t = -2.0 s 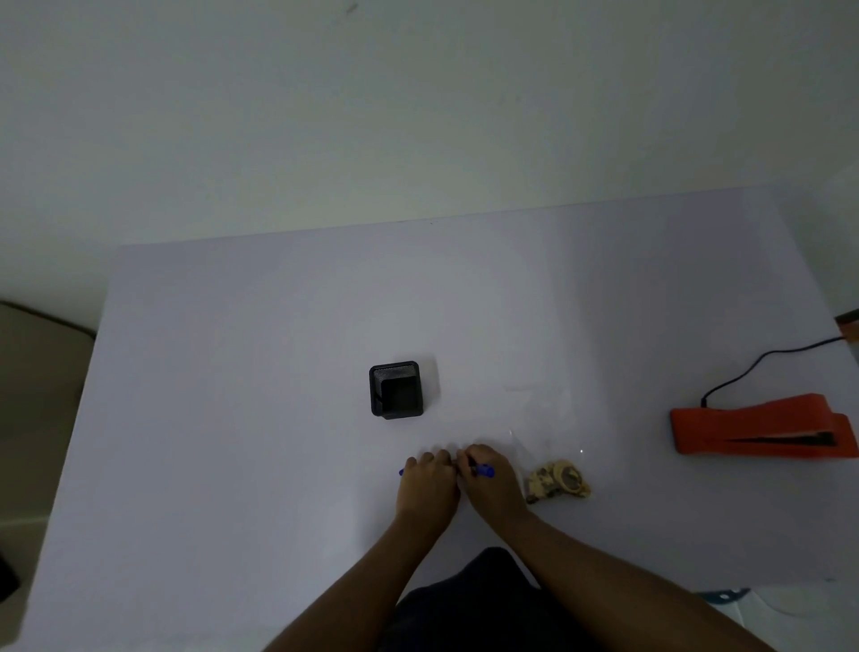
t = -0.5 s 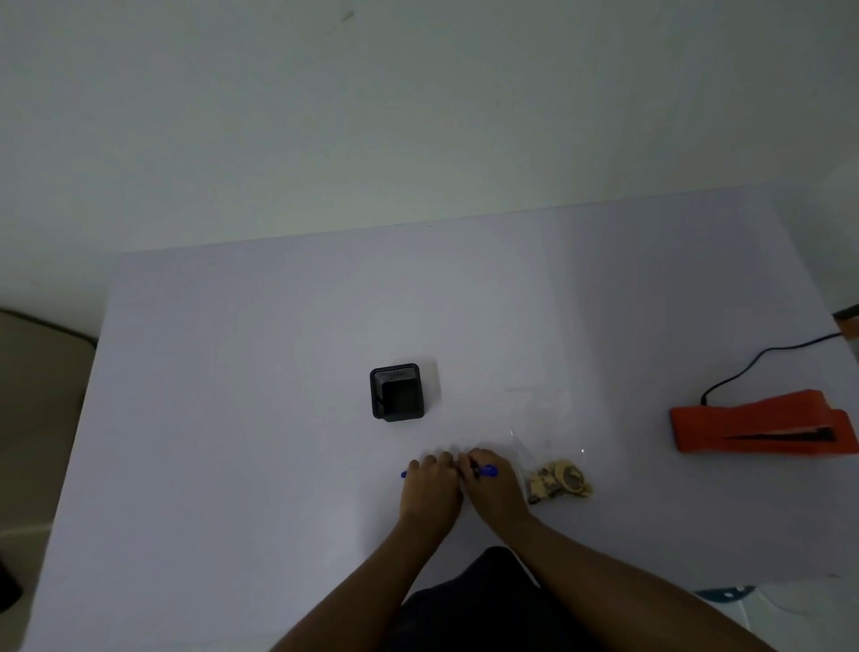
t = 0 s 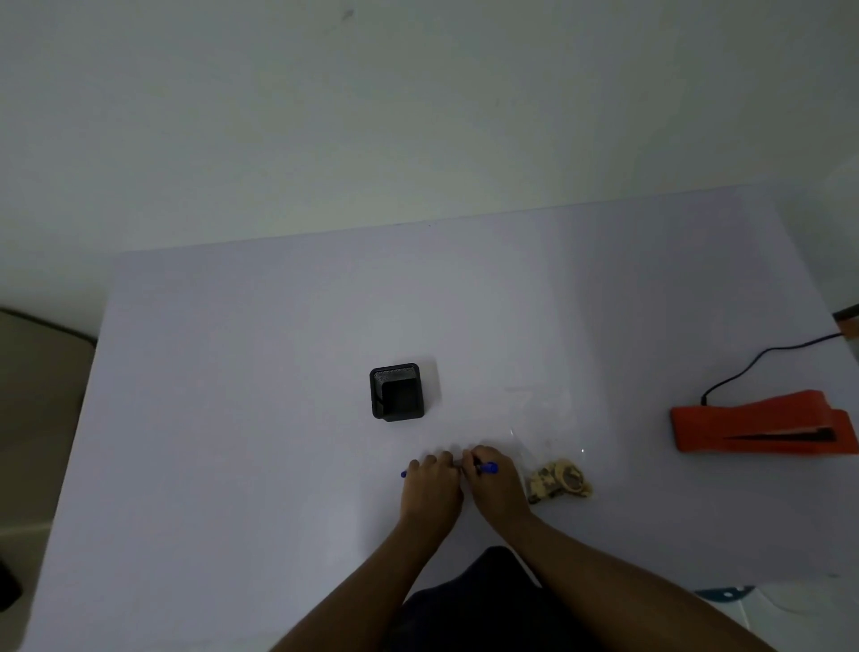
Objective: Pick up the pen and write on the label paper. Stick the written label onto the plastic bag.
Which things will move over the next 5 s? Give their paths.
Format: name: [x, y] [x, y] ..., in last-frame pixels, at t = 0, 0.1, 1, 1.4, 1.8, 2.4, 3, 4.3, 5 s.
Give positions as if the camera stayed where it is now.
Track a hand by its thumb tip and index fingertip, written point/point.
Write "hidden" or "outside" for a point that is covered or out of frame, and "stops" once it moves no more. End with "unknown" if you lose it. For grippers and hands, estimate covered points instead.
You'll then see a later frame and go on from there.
blue marker pen: [482, 468] [481, 467] [487, 448] [490, 402] [508, 363] [506, 357] [374, 348] [378, 285] [380, 285]
small blue pen cap: [404, 473] [405, 473] [420, 443] [428, 427] [426, 381] [442, 373] hidden hidden hidden
black mesh pen holder: [397, 393] [397, 393] [397, 393] [397, 393] [397, 393] [397, 393] [397, 393] [394, 296] [389, 296]
left hand: [451, 478]/[450, 472] [450, 478]/[450, 472] [410, 471]/[402, 453] [417, 430]/[427, 428] [408, 387]/[426, 381] [426, 369]/[446, 388] [331, 353]/[334, 379] [385, 291]/[385, 290] [466, 432]/[463, 423]
right hand: [467, 453]/[466, 472] [466, 453]/[466, 472] [462, 427]/[466, 456] [440, 387]/[439, 405] [486, 330]/[457, 360] [484, 328]/[459, 359] [439, 337]/[430, 364] [416, 298]/[410, 302] [482, 413]/[476, 405]

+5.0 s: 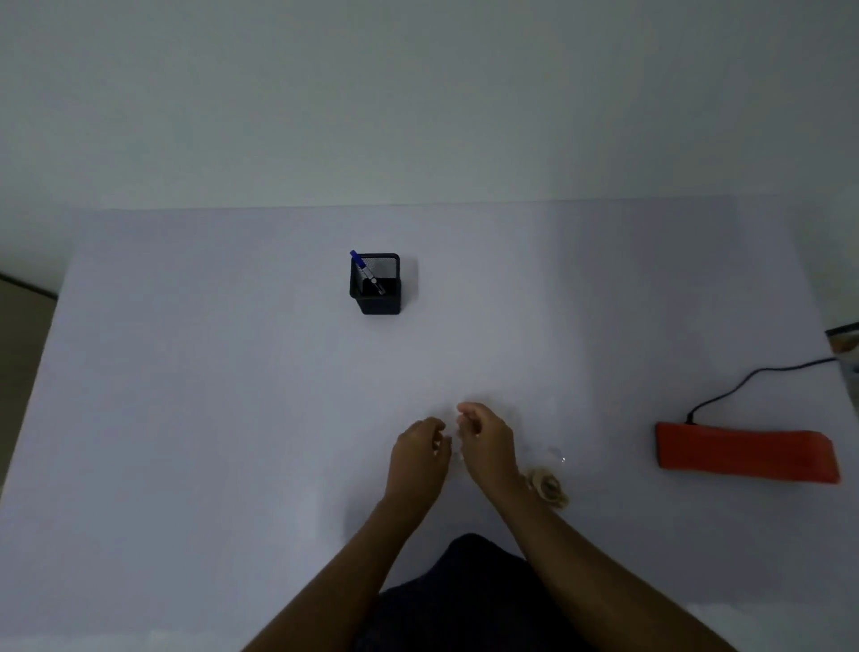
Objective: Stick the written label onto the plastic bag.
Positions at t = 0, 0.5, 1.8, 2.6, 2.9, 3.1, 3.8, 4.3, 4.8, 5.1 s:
small white label: hidden hidden [466, 456] [518, 438] [518, 441] [519, 440] stops
left hand: [446, 435]/[443, 424] [466, 462]/[458, 464] [460, 460]/[459, 462] [512, 442]/[505, 437] [506, 440]/[505, 437] [514, 434]/[504, 438] [522, 433]/[502, 436] [518, 433]/[501, 435] [507, 429]/[504, 437] [520, 437]/[502, 437]
right hand: [465, 416]/[459, 407] [499, 477]/[486, 457] [467, 462]/[472, 439] [531, 439]/[534, 452] [532, 438]/[539, 452] [531, 438]/[539, 454] [512, 435]/[547, 450] [535, 433]/[560, 443] [539, 434]/[561, 442] [531, 438]/[555, 441]

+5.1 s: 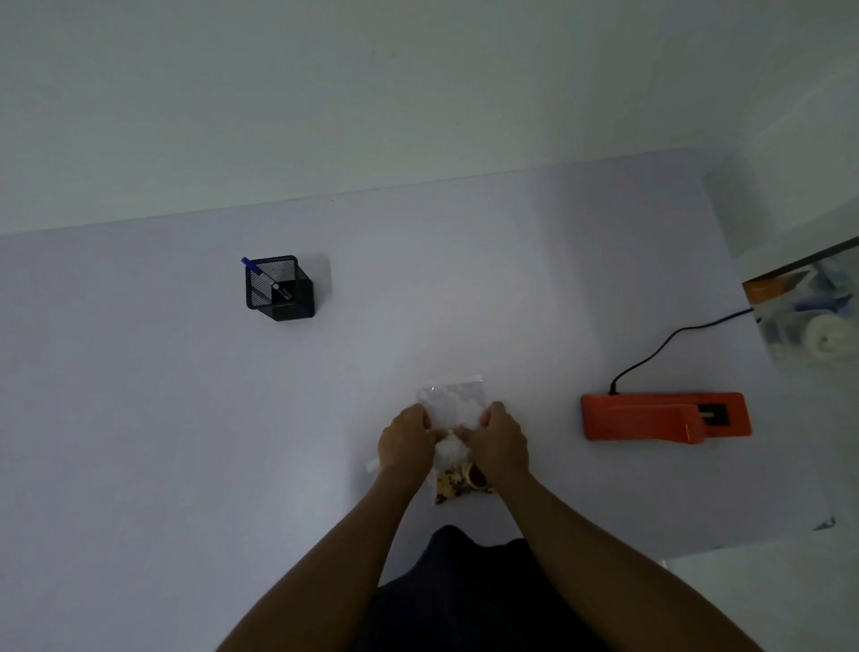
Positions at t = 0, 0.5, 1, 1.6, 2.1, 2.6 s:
small white label: [451, 433] [454, 429] [435, 319] [430, 288] stops
clear plastic bag with gold-colored contents: [456, 446] [458, 445] [438, 328] [434, 301] stops
orange heat sealer: [666, 417] [666, 417] [666, 417] [666, 417] [666, 417] [678, 402]
left hand: [445, 428]/[426, 432] [427, 454]/[410, 469] [434, 356]/[406, 348] [440, 348]/[416, 333] [602, 415]/[573, 404] [665, 400]/[611, 400]
right hand: [457, 428]/[482, 427] [502, 461]/[502, 466] [472, 357]/[471, 351] [472, 346]/[482, 336] [625, 471]/[626, 457] [714, 455]/[744, 419]

